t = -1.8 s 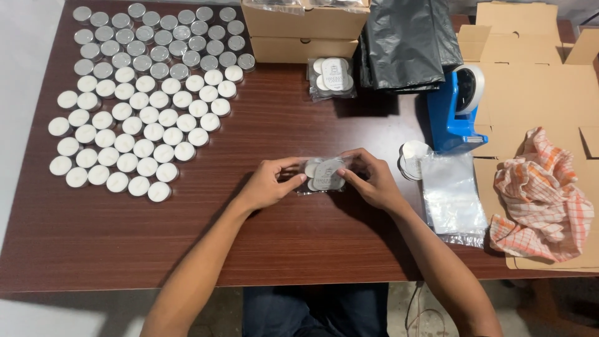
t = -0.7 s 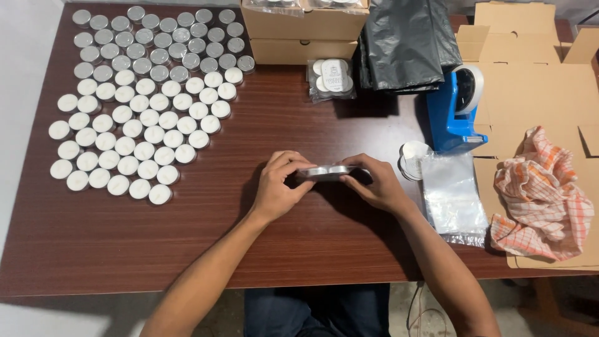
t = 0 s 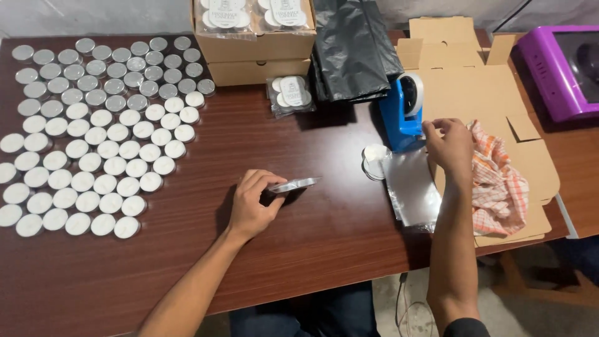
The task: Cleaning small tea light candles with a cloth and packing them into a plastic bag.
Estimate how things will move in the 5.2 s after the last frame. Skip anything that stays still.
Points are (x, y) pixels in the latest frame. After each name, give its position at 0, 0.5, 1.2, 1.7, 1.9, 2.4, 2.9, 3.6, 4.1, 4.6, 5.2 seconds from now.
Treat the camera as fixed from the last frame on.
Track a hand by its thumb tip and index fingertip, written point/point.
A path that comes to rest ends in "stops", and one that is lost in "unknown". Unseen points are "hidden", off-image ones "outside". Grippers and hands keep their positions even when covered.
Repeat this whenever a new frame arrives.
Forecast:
clear plastic bag of tea lights: (292, 186) (291, 185) (290, 182) (291, 184) (298, 190) (306, 200) (310, 202) (309, 204) (305, 204) (308, 205) (300, 189)
left hand: (282, 194)/(285, 183) (281, 194)/(282, 183) (281, 193)/(282, 181) (281, 195)/(282, 182) (286, 196)/(288, 188) (284, 210)/(297, 203) (297, 210)/(299, 209) (300, 208)/(302, 210) (297, 209)/(299, 211) (296, 210)/(300, 211) (295, 193)/(290, 182)
right hand: (425, 123)/(431, 127) (427, 127)/(424, 129) (428, 144)/(425, 147) (414, 147)/(412, 148) (436, 144)/(434, 144) (345, 191)/(314, 190) (341, 194)/(307, 195) (332, 201)/(307, 198) (329, 204)/(303, 194) (346, 230)/(313, 194) (313, 192)/(312, 180)

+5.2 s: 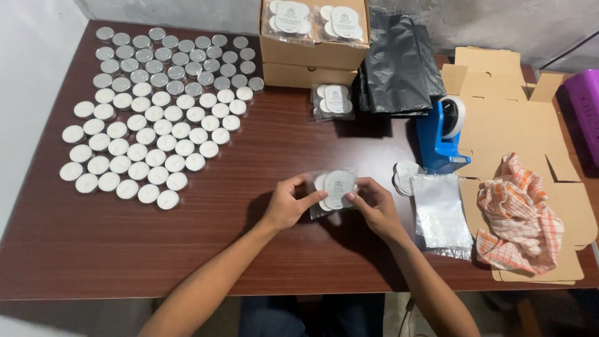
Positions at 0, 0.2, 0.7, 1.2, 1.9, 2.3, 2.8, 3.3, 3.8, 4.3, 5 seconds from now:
clear plastic bag of tea lights: (333, 191) (327, 175) (318, 169) (317, 106) (334, 98) stops
orange and white checked cloth: (518, 219) (518, 219) (518, 219) (518, 219) (518, 219) (518, 219) (518, 219) (518, 216) (536, 230) (414, 204) (341, 209)
left hand: (330, 193)/(326, 182) (320, 184)/(310, 164) (313, 178)/(304, 162) (314, 112)/(306, 102) (330, 101)/(316, 97) (306, 112)/(301, 112) (306, 171)/(306, 170) (306, 166)/(308, 173) (300, 164)/(302, 168) (272, 150)/(277, 151) (219, 155)/(193, 154)
right hand: (345, 196)/(346, 184) (341, 180)/(340, 174) (347, 173)/(344, 163) (326, 193)/(330, 197) (326, 196)/(328, 200) (327, 197)/(330, 201) (399, 177)/(398, 171) (542, 189)/(543, 203) (557, 217)/(568, 212) (439, 208)/(463, 188) (351, 149)/(355, 155)

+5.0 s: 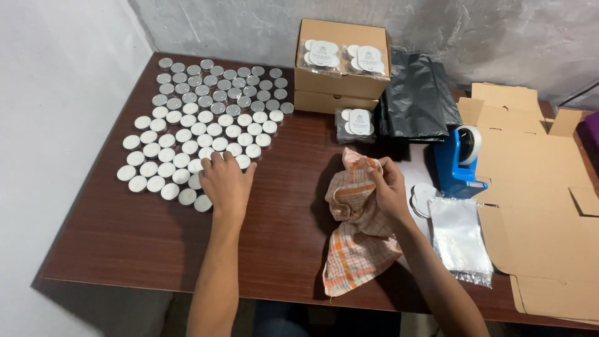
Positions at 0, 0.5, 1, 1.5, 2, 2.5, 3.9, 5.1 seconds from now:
white tea light candle: hidden hidden (368, 152) (347, 154) (344, 161) (348, 163) (343, 168) (348, 165)
left hand: (251, 166)/(229, 163) (250, 167)/(236, 166) (343, 182)/(338, 160) (339, 191)/(329, 169) (341, 194)/(334, 175) (344, 197)/(338, 175) (341, 200)/(334, 182) (342, 198)/(341, 177)
right hand: (370, 168)/(373, 173) (361, 173)/(357, 167) (367, 177)/(354, 163) (352, 187)/(350, 172) (346, 192)/(342, 176) (347, 195)/(346, 181) (350, 192)/(346, 186) (351, 191)/(347, 184)

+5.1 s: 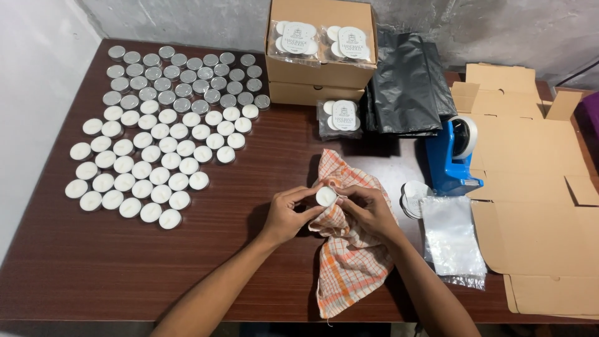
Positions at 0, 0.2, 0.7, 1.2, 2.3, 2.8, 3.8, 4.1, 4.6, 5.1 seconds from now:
right hand: (337, 198)/(332, 190) (331, 203)/(327, 186) (336, 202)/(330, 178) (333, 201)/(328, 180) (336, 201)/(330, 176) (335, 197)/(329, 180) (337, 198)/(333, 187) (337, 197)/(332, 188) (332, 205)/(328, 181) (341, 198)/(338, 187)

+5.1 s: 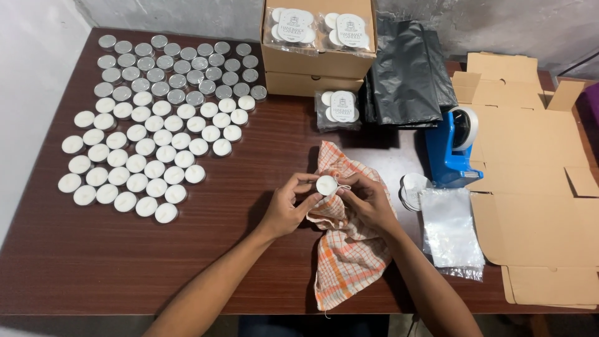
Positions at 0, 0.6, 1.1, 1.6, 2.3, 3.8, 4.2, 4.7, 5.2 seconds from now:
right hand: (340, 192)/(337, 180) (332, 198)/(326, 170) (336, 191)/(331, 179) (332, 197)/(327, 179) (332, 194)/(328, 176) (333, 196)/(329, 178) (331, 198)/(326, 178) (338, 191)/(334, 179) (333, 201)/(328, 170)

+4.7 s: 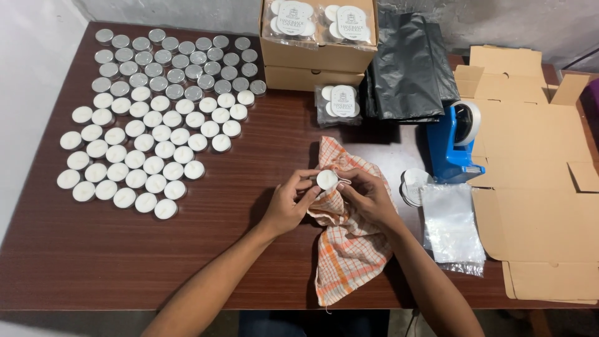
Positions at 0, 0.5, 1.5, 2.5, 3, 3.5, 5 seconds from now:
right hand: (339, 187)/(334, 174) (333, 197)/(328, 165) (337, 184)/(327, 164) (336, 191)/(329, 167) (337, 188)/(331, 174) (330, 190)/(325, 168) (335, 190)/(330, 174)

